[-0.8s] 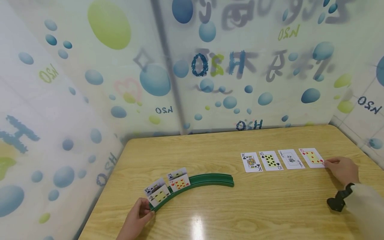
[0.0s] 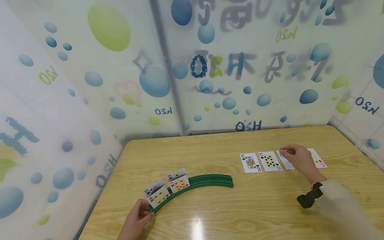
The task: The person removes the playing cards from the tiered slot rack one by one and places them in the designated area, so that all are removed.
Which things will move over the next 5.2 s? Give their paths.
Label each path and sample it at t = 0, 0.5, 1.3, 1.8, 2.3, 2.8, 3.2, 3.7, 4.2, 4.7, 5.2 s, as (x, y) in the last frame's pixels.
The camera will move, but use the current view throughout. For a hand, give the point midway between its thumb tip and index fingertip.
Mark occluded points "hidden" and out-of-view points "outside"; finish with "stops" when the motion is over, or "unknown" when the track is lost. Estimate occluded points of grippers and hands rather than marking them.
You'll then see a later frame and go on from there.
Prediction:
seven of hearts playing card: (179, 184) (179, 184) (179, 184) (179, 184) (179, 184) (179, 184) (180, 184) (180, 185) (181, 184) (187, 178) (207, 172)
right hand: (278, 150) (242, 152) (206, 168) (190, 177) (187, 181) (186, 184) (186, 186) (185, 186) (186, 184) (194, 178) (213, 173)

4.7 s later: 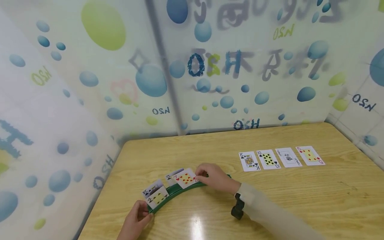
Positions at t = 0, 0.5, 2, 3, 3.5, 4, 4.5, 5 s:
seven of hearts playing card: (186, 178) (206, 171) (256, 177) (257, 186) stops
right hand: (192, 178) (211, 172) (261, 178) (262, 186) (262, 186) (261, 185) (247, 177) (221, 172)

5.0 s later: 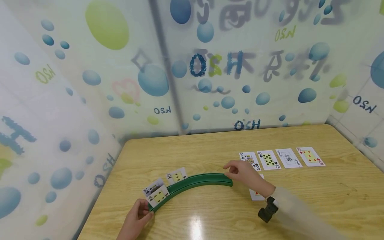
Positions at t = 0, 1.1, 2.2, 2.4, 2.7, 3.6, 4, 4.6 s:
three of clubs playing card: (177, 176) (177, 176) (176, 178) (176, 178) (178, 175) (188, 168) (198, 162) (222, 155)
right hand: (222, 172) (184, 177) (182, 179) (182, 179) (184, 177) (194, 171) (204, 168) (229, 163)

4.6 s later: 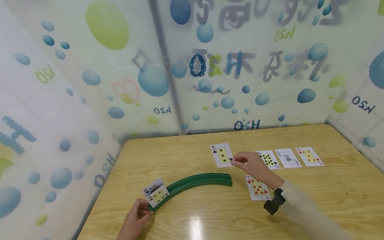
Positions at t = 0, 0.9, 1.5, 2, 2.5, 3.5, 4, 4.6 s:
three of clubs playing card: (222, 155) (269, 164) (278, 176) (282, 183) stops
right hand: (229, 163) (275, 171) (285, 182) (288, 190) (287, 189) (288, 189) (279, 183) (245, 179)

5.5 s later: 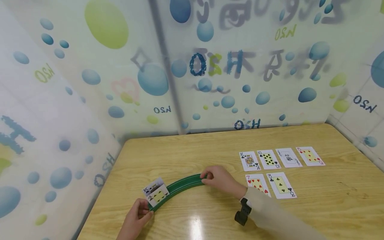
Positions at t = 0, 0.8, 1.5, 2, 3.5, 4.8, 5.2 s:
four of spades playing card: (158, 196) (158, 196) (158, 196) (159, 197) (161, 195) (198, 166) (223, 156)
right hand: (198, 180) (172, 188) (165, 193) (165, 195) (166, 192) (204, 170) (229, 162)

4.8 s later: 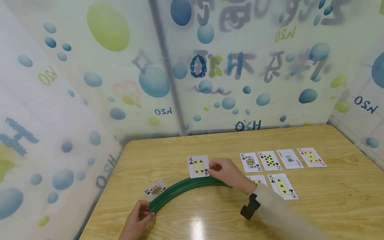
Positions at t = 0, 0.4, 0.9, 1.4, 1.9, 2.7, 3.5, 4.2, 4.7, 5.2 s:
four of spades playing card: (199, 167) (224, 157) (255, 152) (284, 157) (302, 166) (310, 183) (307, 186) stops
right hand: (205, 171) (230, 163) (261, 159) (290, 166) (309, 173) (320, 183) (314, 188) (315, 189) (316, 188) (302, 176)

